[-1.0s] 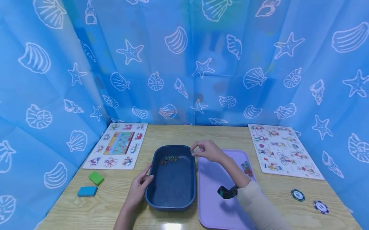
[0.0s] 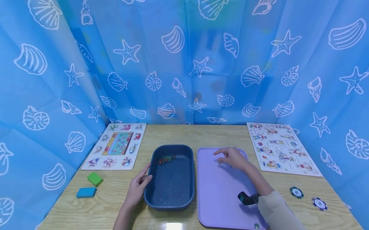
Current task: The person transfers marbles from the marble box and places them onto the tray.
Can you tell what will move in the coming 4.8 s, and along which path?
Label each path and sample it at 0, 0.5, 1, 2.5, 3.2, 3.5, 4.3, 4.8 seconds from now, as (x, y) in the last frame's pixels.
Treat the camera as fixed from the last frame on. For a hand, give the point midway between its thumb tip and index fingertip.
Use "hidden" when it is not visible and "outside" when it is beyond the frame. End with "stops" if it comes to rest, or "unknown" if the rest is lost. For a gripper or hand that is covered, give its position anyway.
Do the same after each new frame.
red glass marble: hidden hidden (162, 159) (200, 156) (219, 163) (223, 163) (233, 162) (233, 162)
right hand: (217, 156) (184, 150) (167, 156) (202, 155) (218, 159) (203, 150) (165, 158) (166, 161)

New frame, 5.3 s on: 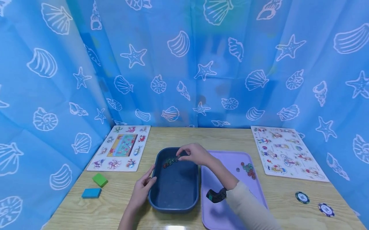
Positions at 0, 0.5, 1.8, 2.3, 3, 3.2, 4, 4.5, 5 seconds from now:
green glass marble: (178, 157) (221, 163) (238, 169) (238, 169) (238, 169) (238, 169) hidden hidden hidden
green glass marble: hidden hidden hidden (169, 161) (171, 162) (173, 159) (223, 162) (244, 168) (244, 168)
right hand: (181, 156) (221, 161) (179, 153) (172, 159) (174, 161) (176, 158) (216, 163) (218, 165) (182, 156)

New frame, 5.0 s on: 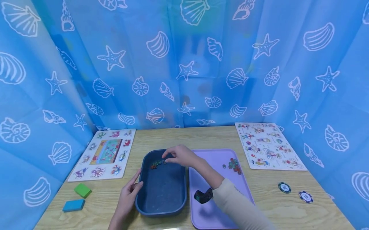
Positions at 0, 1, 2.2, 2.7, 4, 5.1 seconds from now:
dark glass marble: hidden (153, 166) (206, 168) (209, 168) (209, 168) hidden
green glass marble: hidden hidden hidden hidden (151, 166) (164, 159)
right hand: (168, 157) (159, 165) (209, 166) (200, 159) (155, 163) (168, 158)

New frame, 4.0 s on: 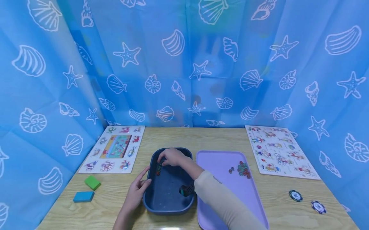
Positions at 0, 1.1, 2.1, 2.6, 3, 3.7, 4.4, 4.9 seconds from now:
green glass marble: (160, 164) (175, 158) (219, 172) (223, 172) (225, 172) hidden hidden hidden
green glass marble: hidden hidden hidden hidden hidden (160, 163) (162, 156) (204, 152)
right hand: (163, 161) (178, 157) (218, 166) (189, 157) (169, 157) (164, 162) (165, 155) (201, 150)

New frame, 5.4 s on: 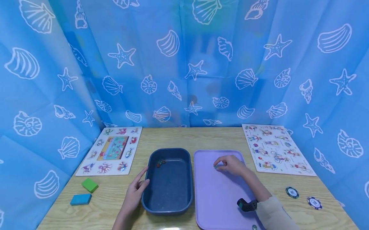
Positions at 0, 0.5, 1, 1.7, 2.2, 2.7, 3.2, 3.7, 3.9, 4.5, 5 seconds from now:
green glass marble: (216, 167) (223, 170) (223, 170) (223, 170) (223, 170) hidden hidden hidden hidden hidden hidden
green glass marble: hidden hidden (163, 161) (163, 161) (162, 162) (187, 155) (215, 167) (226, 169) stops
right hand: (216, 165) (201, 153) (169, 153) (166, 159) (166, 160) (189, 154) (215, 165) (212, 160) (198, 156) (165, 155) (164, 159)

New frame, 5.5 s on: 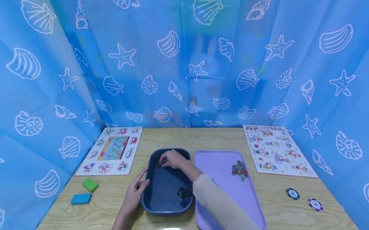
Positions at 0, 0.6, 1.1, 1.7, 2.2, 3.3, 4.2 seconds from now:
green glass marble: (161, 165) (179, 155) (213, 165) (217, 169) (217, 169) (217, 169) hidden
red glass marble: (159, 166) (159, 166) (159, 166) (159, 166) (159, 166) (162, 162) (212, 169)
right hand: (164, 163) (182, 153) (215, 162) (214, 161) (171, 152) (166, 159) (213, 165)

